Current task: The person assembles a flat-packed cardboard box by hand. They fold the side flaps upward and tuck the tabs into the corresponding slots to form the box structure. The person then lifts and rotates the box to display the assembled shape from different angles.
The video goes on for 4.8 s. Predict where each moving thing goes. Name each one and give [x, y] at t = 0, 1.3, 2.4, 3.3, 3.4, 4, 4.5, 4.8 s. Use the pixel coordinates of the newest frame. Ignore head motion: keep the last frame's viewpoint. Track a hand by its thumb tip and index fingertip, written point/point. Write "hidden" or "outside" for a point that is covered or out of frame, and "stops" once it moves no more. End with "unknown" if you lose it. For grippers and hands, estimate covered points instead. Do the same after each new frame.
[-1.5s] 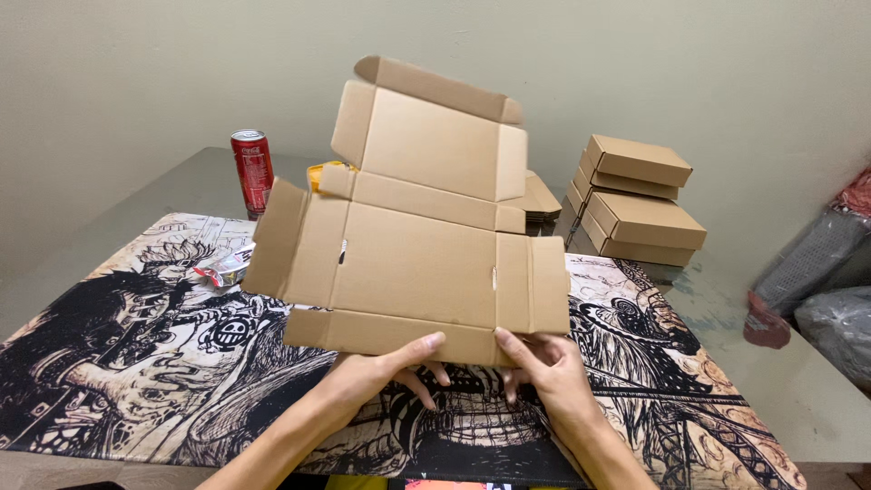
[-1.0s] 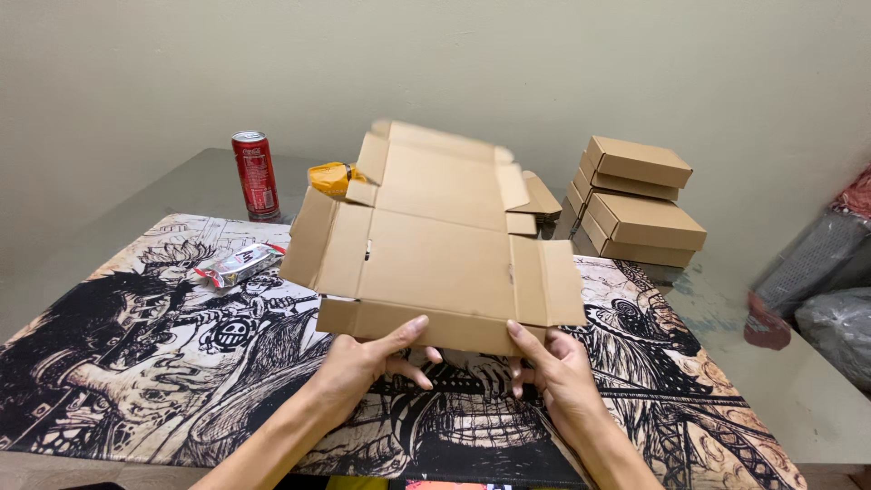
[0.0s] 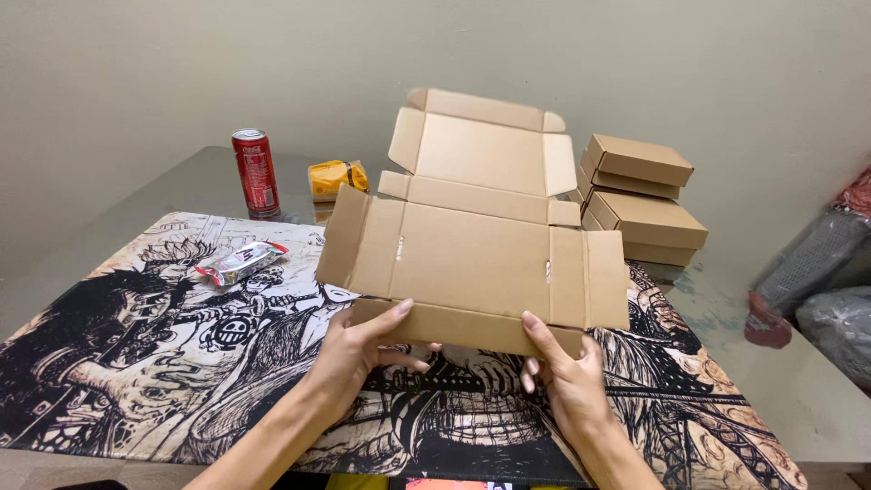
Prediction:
unfolded brown cardboard box: [478, 222] [431, 290] [446, 285] [438, 290] stops
left hand: [412, 314]/[404, 312] [393, 312]/[396, 314] [412, 328]/[392, 296] [411, 323]/[404, 300] [411, 321]/[403, 297] [378, 297]/[375, 295] [379, 298]/[368, 288] [386, 299]/[369, 287]
right hand: [531, 329]/[548, 333] [531, 327]/[538, 322] [516, 335]/[516, 324] [524, 329]/[523, 320] [525, 329]/[525, 320] [523, 334]/[531, 327] [522, 336]/[538, 330] [522, 336]/[539, 330]

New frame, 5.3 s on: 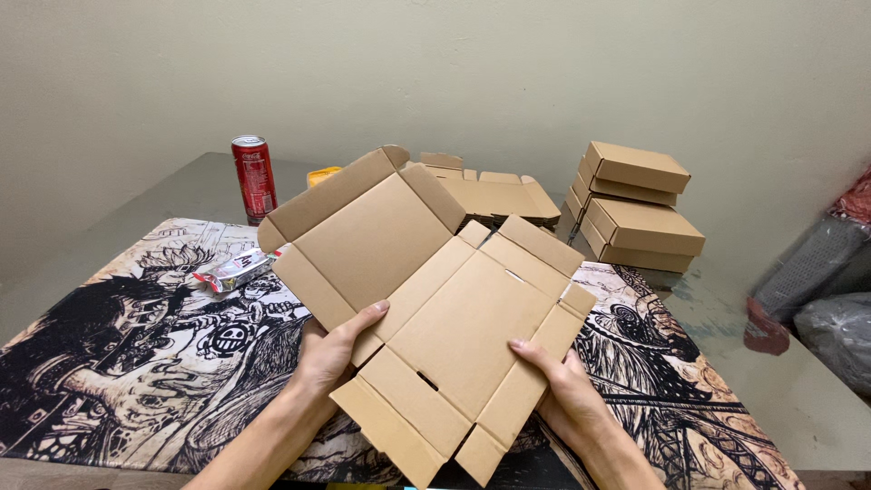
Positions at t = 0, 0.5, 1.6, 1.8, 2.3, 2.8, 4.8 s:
unfolded brown cardboard box: [433, 299] [437, 294] [487, 240] [485, 245] [485, 239] [478, 234] [486, 229]
left hand: [381, 310]/[362, 297] [377, 299]/[382, 302] [396, 311]/[411, 298] [408, 314]/[427, 315] [434, 345]/[434, 318] [428, 338]/[424, 321] unknown
right hand: [516, 348]/[522, 335] [516, 348]/[517, 330] [532, 339]/[528, 334] stops

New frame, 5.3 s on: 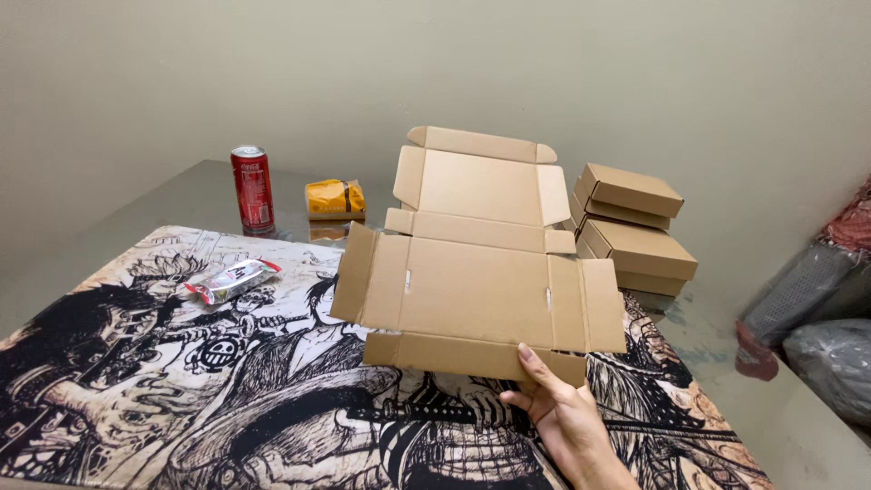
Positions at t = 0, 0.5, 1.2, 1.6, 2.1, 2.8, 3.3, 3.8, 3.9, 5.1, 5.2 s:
unfolded brown cardboard box: [479, 250] [476, 248] [478, 251] [475, 250] [475, 252] [467, 261] [424, 298] [428, 315] [426, 311] [471, 284] [474, 280]

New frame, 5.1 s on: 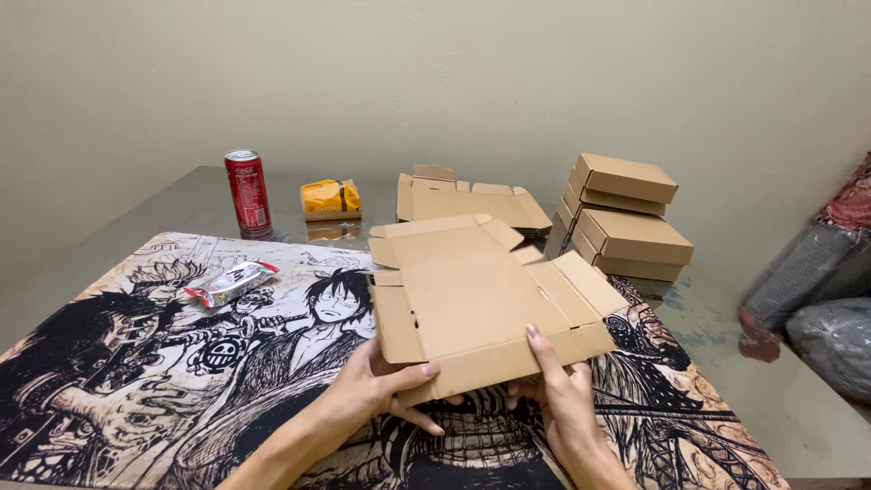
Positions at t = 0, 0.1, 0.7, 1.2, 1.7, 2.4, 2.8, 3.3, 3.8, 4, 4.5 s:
unfolded brown cardboard box: [463, 274] [465, 269] [467, 290] [493, 274] [456, 244] [466, 250] [465, 250] [464, 240] [461, 238] [460, 246] [457, 250]
left hand: [438, 376]/[433, 337] [424, 367]/[423, 335] [393, 374]/[404, 340] [419, 371]/[426, 337] [404, 343]/[398, 328] [403, 344]/[402, 325] [403, 342]/[403, 321] [408, 345]/[411, 327] [404, 344]/[409, 328] [384, 332]/[411, 320] [403, 342]/[400, 323]
right hand: [530, 339]/[518, 350] [521, 342]/[510, 356] [495, 425]/[503, 410] [539, 391]/[524, 408] [569, 331]/[546, 324] [531, 344]/[510, 337] [529, 344]/[508, 341] [539, 343]/[528, 345] [532, 340]/[520, 341] [545, 338]/[533, 350] [528, 344]/[524, 343]

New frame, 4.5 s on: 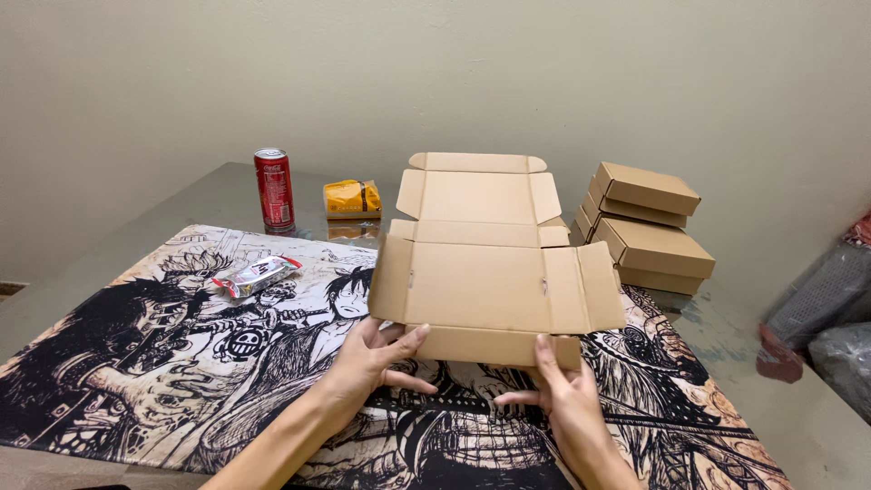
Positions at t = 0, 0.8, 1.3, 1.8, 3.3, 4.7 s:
left hand: [423, 337]/[419, 320] [427, 348]/[414, 315] [406, 339]/[380, 348] [417, 327]/[411, 345] [423, 339]/[420, 308] [419, 335]/[423, 317]
right hand: [544, 346]/[540, 346] [572, 341]/[585, 360] [547, 346]/[546, 315] [548, 344]/[558, 313] [555, 346]/[558, 330] [543, 346]/[554, 319]

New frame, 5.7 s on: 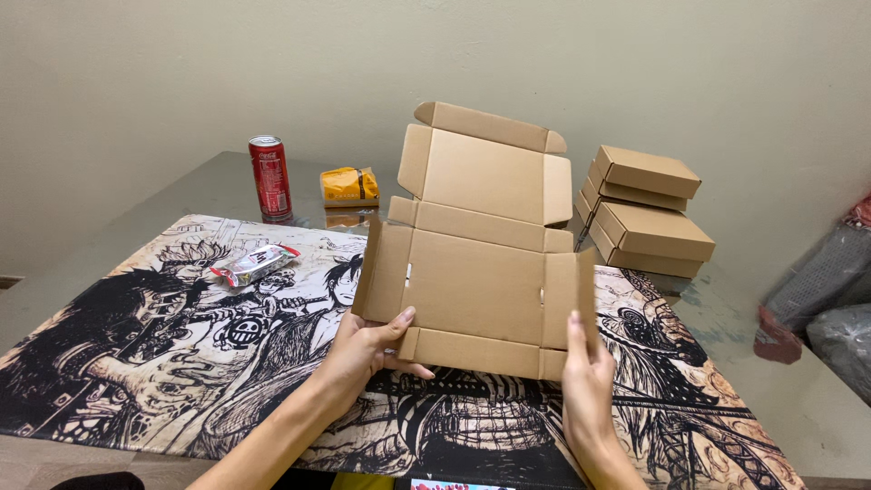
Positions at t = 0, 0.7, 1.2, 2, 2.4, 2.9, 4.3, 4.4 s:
unfolded brown cardboard box: [478, 245] [492, 258] [483, 257] [461, 255] [463, 252] [469, 258] stops
left hand: [415, 319]/[421, 311] [416, 323]/[418, 281] [421, 320]/[412, 281] [383, 304]/[380, 272] [400, 306]/[387, 271] [414, 317]/[393, 277] [402, 314]/[410, 296] [402, 314]/[411, 295]
right hand: [573, 326]/[570, 310] [594, 327]/[598, 375] [579, 328]/[585, 382] [549, 333]/[549, 321] [549, 331]/[552, 320] [560, 330]/[558, 325] [570, 320]/[567, 315] [553, 326]/[559, 315]

